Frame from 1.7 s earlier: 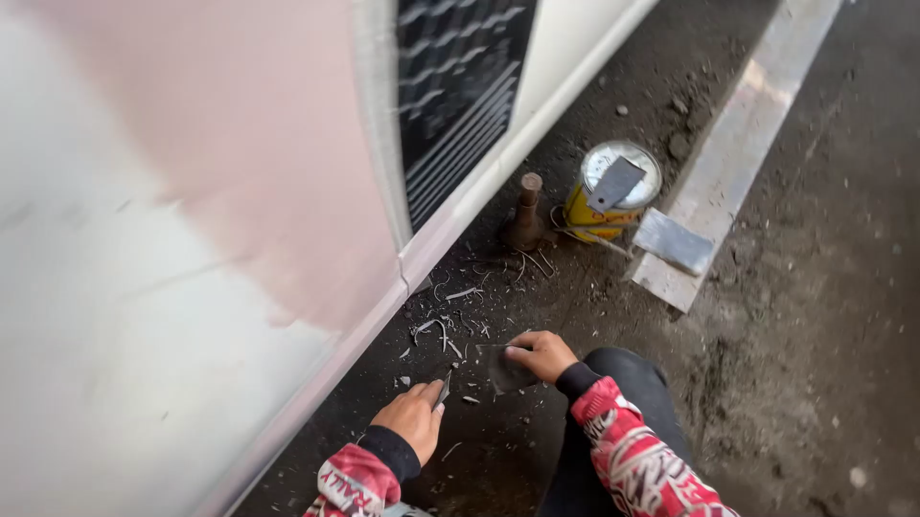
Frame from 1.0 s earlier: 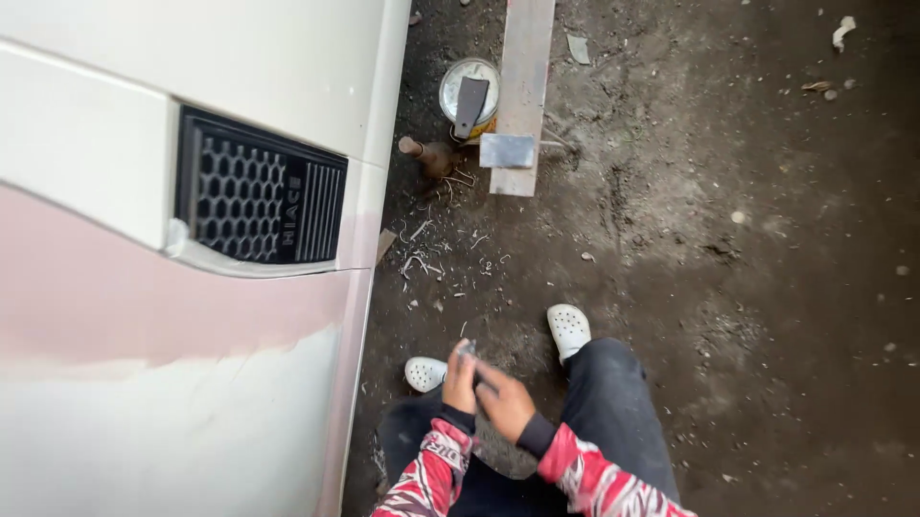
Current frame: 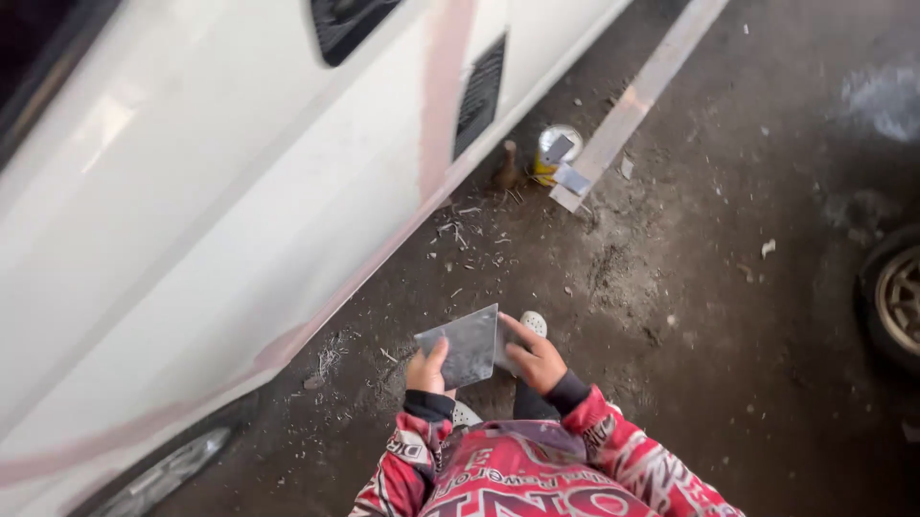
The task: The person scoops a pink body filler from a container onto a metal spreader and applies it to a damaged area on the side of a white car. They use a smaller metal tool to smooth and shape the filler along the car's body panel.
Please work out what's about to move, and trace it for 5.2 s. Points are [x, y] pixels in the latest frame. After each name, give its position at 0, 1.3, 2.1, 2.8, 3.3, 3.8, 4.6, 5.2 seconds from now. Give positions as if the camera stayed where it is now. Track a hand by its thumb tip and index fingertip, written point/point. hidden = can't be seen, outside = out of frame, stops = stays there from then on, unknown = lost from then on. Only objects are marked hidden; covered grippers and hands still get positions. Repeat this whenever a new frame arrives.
large metal spreader: [460, 349] [387, 355] [407, 364] [366, 317] [303, 404] outside outside outside
small metal spreader: [507, 348] [451, 371] [439, 371] [401, 320] [342, 414] outside outside outside
left hand: [438, 337]/[443, 331] [394, 376]/[380, 340] [336, 435]/[349, 421] [425, 442]/[430, 460] [387, 507]/[380, 507] outside outside outside
right hand: [509, 348]/[500, 317] [454, 357]/[445, 338] [419, 354]/[417, 348] [356, 308]/[360, 301] [309, 390]/[319, 383] outside outside outside

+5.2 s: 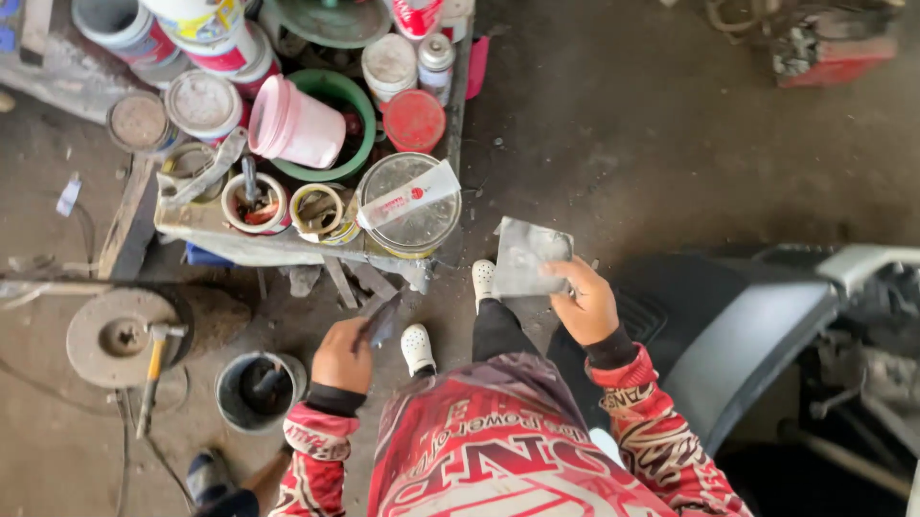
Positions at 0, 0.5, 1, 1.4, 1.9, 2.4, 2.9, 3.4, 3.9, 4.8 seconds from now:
large metal spreader: [379, 320] [387, 361] [419, 342] [421, 355] [394, 359] [364, 260] [338, 283] [278, 301] [324, 308] [364, 297]
small metal spreader: [533, 258] [497, 293] [436, 271] [432, 274] [451, 297] [418, 243] [451, 244] [466, 258] [416, 249] [424, 263]
round metal filler can lid: [408, 203] [408, 203] [364, 236] [362, 253] [346, 265] [381, 200] [377, 183] [382, 167] stops
white and red hardener tube: [410, 195] [410, 195] [349, 237] [350, 246] [363, 241] [369, 182] [382, 178] [393, 163] stops
left hand: [362, 339]/[365, 319] [357, 370]/[358, 351] [401, 299]/[363, 278] [406, 308]/[373, 292] [376, 311]/[333, 279] [360, 219]/[363, 219] [310, 244]/[313, 249] [248, 313]/[248, 289] [295, 318]/[300, 299] [334, 300]/[347, 280]
right hand: [556, 296]/[546, 273] [531, 289]/[504, 254] [398, 250]/[387, 219] [405, 255]/[398, 228] [419, 271]/[420, 245] [402, 214]/[412, 190] [428, 198]/[440, 191] [489, 241]/[478, 234] [429, 251]/[422, 246] [439, 263]/[428, 258]

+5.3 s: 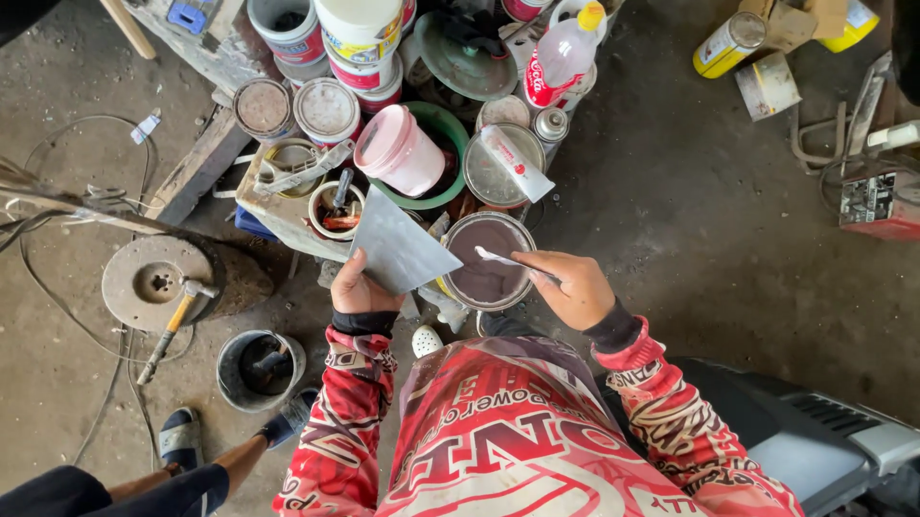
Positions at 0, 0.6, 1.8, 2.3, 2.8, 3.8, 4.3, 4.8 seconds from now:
large metal spreader: [398, 246] [436, 240] [464, 268] [468, 259] [493, 321] [443, 311] [428, 308] [422, 290]
small metal spreader: [517, 264] [556, 271] [513, 272] [534, 298] [508, 241] [420, 258] [407, 253] [407, 233]
round metal filler can lid: [505, 164] [505, 164] [505, 164] [505, 164] [505, 164] [468, 201] [510, 188] [489, 264]
white and red hardener tube: [515, 162] [515, 162] [515, 162] [515, 162] [515, 162] [516, 194] [586, 180] [540, 231]
left hand: [358, 249]/[379, 222] [417, 231]/[421, 245] [439, 254]/[451, 238] [440, 251]/[450, 234] [471, 298]/[485, 288] [412, 305]/[420, 291] [398, 302]/[408, 290] [391, 283]/[399, 278]
right hand: [533, 275]/[517, 255] [567, 284]/[557, 262] [516, 295]/[514, 282] [532, 311]/[527, 272] [557, 250]/[537, 212] [496, 214]/[518, 200] [554, 195]/[581, 181] [532, 252]/[547, 228]

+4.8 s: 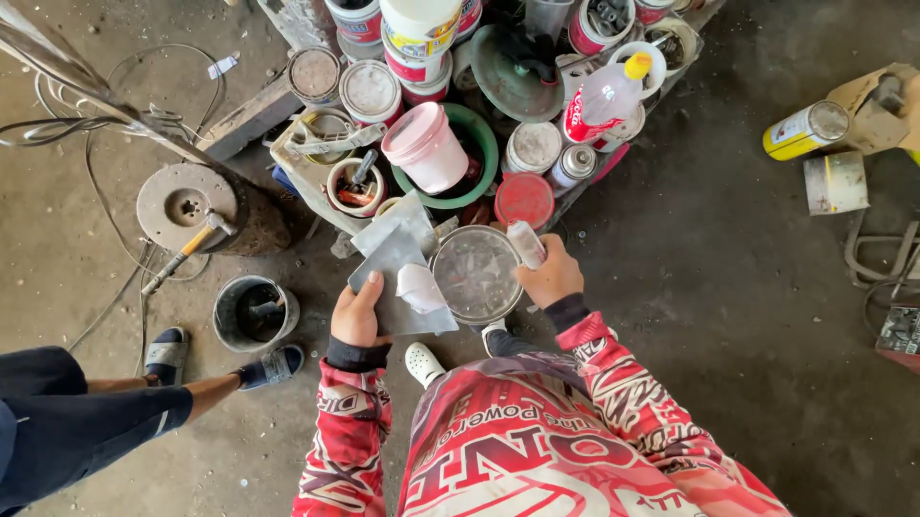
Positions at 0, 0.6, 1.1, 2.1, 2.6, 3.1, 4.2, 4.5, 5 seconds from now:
large metal spreader: [402, 286] [421, 300] [428, 322] [438, 327] [434, 329] [462, 311] [333, 446] outside outside
small metal spreader: [397, 228] [412, 236] [423, 257] [441, 261] [453, 267] [484, 241] [266, 390] outside outside
round metal filler can lid: [476, 273] [383, 285] [383, 285] [383, 285] [383, 285] [383, 285] [383, 285] [383, 285] hidden
white and red hardener tube: [526, 246] [472, 301] [469, 310] [483, 329] [481, 332] [552, 325] [456, 276] [456, 276] hidden
left hand: [372, 273]/[383, 270] [393, 281]/[407, 278] [410, 303]/[424, 298] [423, 309]/[433, 306] [425, 321]/[432, 305] [452, 289]/[467, 284] [292, 452]/[303, 421] outside outside
right hand: [520, 267]/[539, 247] [491, 300]/[485, 258] [479, 311]/[484, 290] [494, 330]/[491, 317] [488, 334]/[488, 322] [538, 332]/[547, 307] [293, 361]/[260, 359] [255, 495]/outside outside

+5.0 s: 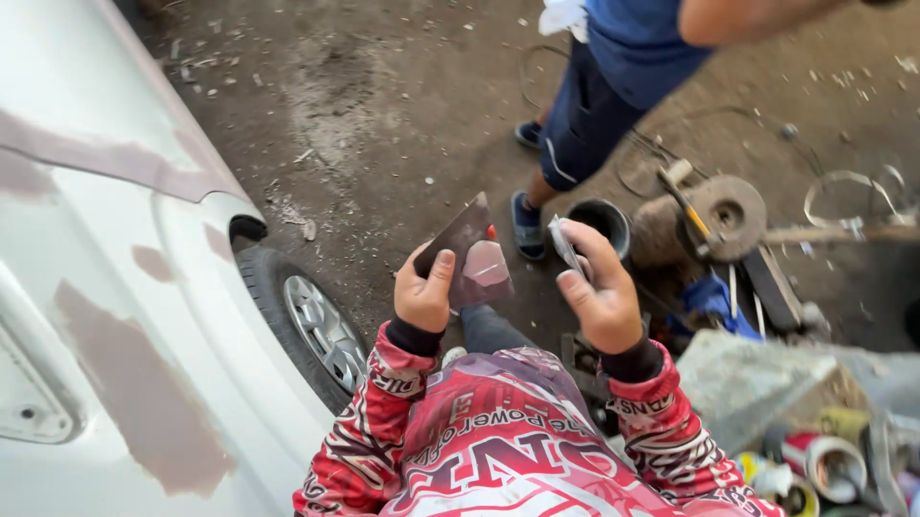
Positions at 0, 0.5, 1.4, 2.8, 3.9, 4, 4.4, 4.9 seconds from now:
large metal spreader: [467, 256] [401, 170] [311, 43] outside outside outside outside outside
small metal spreader: [568, 250] [431, 187] outside outside outside outside outside outside
left hand: [447, 251]/[458, 236] [398, 184]/[394, 162] [293, 44]/[299, 49] outside outside outside outside outside
right hand: [565, 276]/[569, 230] [436, 233]/[413, 208] [360, 30]/[333, 3] outside outside outside outside outside

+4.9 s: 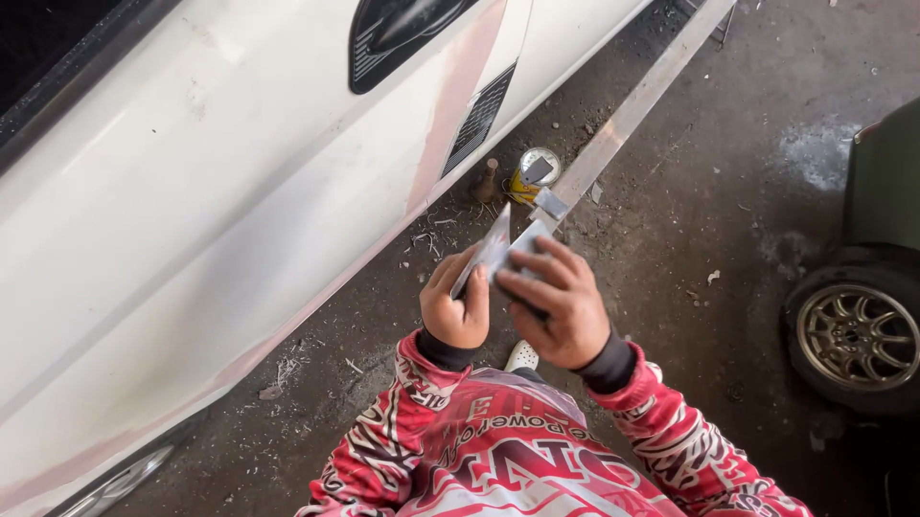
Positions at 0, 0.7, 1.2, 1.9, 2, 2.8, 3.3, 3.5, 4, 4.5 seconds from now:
large metal spreader: [487, 251] [454, 267] [454, 261] [375, 302] [372, 302] [384, 301] [361, 290] [368, 296] [362, 289] [359, 287]
small metal spreader: [528, 258] [525, 279] [502, 276] [416, 303] [409, 306] [431, 268] [419, 301] [426, 287] [415, 297] [420, 283]
left hand: [480, 267]/[482, 247] [424, 255]/[439, 248] [440, 259]/[444, 261] [363, 307]/[368, 303] [362, 308]/[367, 301] [366, 307]/[378, 302] [347, 301]/[340, 285] [340, 301]/[349, 282] [355, 303]/[350, 285] [344, 294]/[348, 284]
right hand: [518, 309]/[505, 274] [530, 312]/[513, 277] [500, 316]/[480, 286] [434, 345]/[400, 321] [426, 350]/[388, 332] [446, 302]/[415, 262] [447, 344]/[407, 333] [452, 324]/[416, 303] [444, 348]/[405, 329] [436, 335]/[400, 317]

